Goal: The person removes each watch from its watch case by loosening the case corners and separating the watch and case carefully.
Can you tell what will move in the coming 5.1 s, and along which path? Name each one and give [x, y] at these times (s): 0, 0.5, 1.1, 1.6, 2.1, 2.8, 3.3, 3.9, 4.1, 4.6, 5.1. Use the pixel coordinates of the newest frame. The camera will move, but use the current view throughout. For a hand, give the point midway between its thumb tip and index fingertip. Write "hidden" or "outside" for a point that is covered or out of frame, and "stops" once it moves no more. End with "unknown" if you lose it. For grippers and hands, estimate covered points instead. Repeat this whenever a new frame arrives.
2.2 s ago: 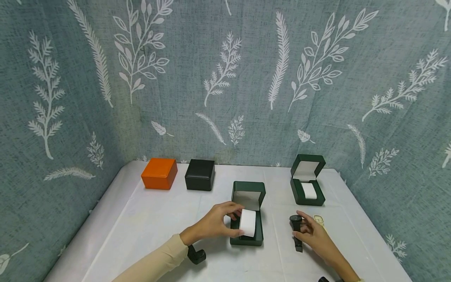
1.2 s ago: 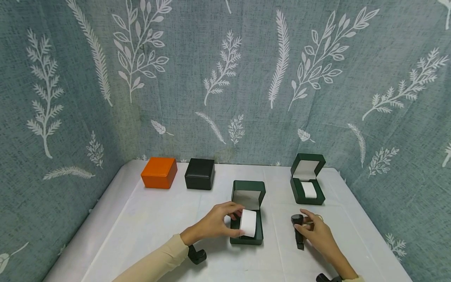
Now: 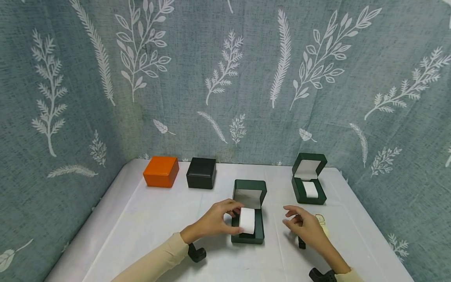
left hand: [239, 218] [238, 217] [239, 217] [239, 218] [241, 218] [239, 220] [239, 220] [235, 218] [230, 215] [227, 219] [230, 218]
right hand: [277, 213] [264, 217] [257, 219] [253, 221] [253, 221] [253, 221] [253, 221] [254, 219] [255, 221] [255, 228] [254, 226]

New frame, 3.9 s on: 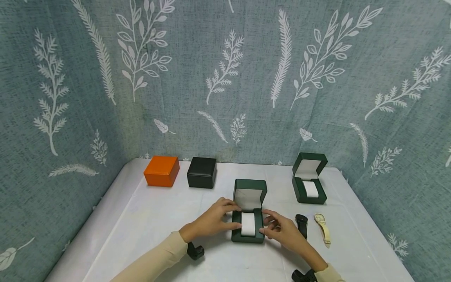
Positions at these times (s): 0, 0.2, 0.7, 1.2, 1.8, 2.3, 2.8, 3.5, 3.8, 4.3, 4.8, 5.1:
white watch cushion: [248, 224] [248, 224] [248, 224] [250, 222] [261, 208] [270, 193] [272, 187] stops
green watch case: [249, 211] [249, 211] [249, 211] [250, 209] [261, 196] [269, 182] [272, 177] stops
left hand: [236, 217] [230, 214] [228, 218] [231, 218] [243, 204] [254, 191] [257, 184] [258, 184] [258, 184] [249, 187] [237, 202] [233, 215]
right hand: [254, 219] [255, 220] [256, 227] [254, 226] [264, 210] [273, 194] [274, 189] [275, 188] [276, 189] [277, 190] [275, 198] [268, 210]

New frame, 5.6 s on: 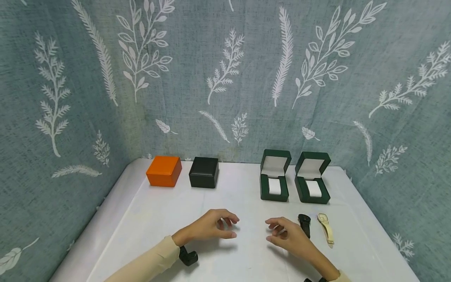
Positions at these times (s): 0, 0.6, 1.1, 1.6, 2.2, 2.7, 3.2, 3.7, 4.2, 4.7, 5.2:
black watch case: [204, 172] [204, 172] [204, 172] [204, 172] [204, 172] [204, 172] [203, 172] [204, 174] [205, 174] [207, 175] [210, 180]
left hand: [231, 227] [227, 220] [205, 190] [191, 173] [188, 166] [188, 168] [189, 167] [190, 169] [191, 169] [193, 169] [196, 174]
right hand: [260, 229] [257, 226] [245, 214] [229, 201] [216, 188] [209, 185] [207, 182] [208, 180] [209, 180] [210, 181] [215, 186]

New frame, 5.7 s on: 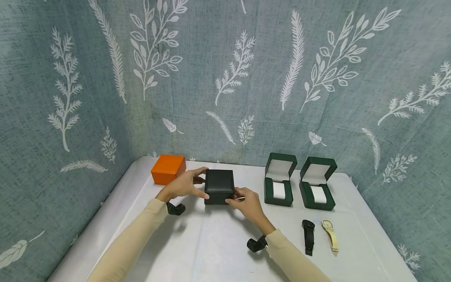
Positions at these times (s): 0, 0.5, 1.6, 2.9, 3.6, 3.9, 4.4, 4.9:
black watch case: [219, 186] [224, 197] [234, 214] [238, 228] stops
left hand: [203, 180] [208, 190] [218, 207] [220, 219] [219, 222] [219, 223] [219, 224] [221, 227]
right hand: [223, 193] [228, 205] [239, 223] [243, 239] [248, 228] [246, 226] [242, 225] [241, 225]

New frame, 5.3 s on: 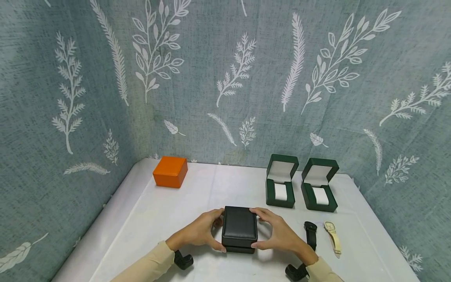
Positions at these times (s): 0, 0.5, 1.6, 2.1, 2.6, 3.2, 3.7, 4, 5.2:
black watch case: [240, 230] [240, 229] [240, 228] [240, 227] [240, 222] stops
right hand: [244, 225] [245, 220] [246, 211] [246, 206] [249, 201] [250, 199] [252, 200] [253, 204] [245, 228]

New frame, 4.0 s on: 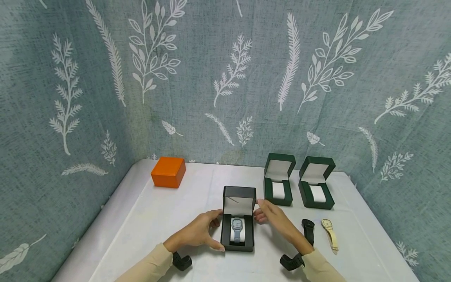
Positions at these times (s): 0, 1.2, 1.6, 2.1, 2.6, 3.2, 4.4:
left hand: [220, 228] [220, 226] [219, 226] [221, 224] [227, 226] stops
right hand: [251, 203] [243, 227] stops

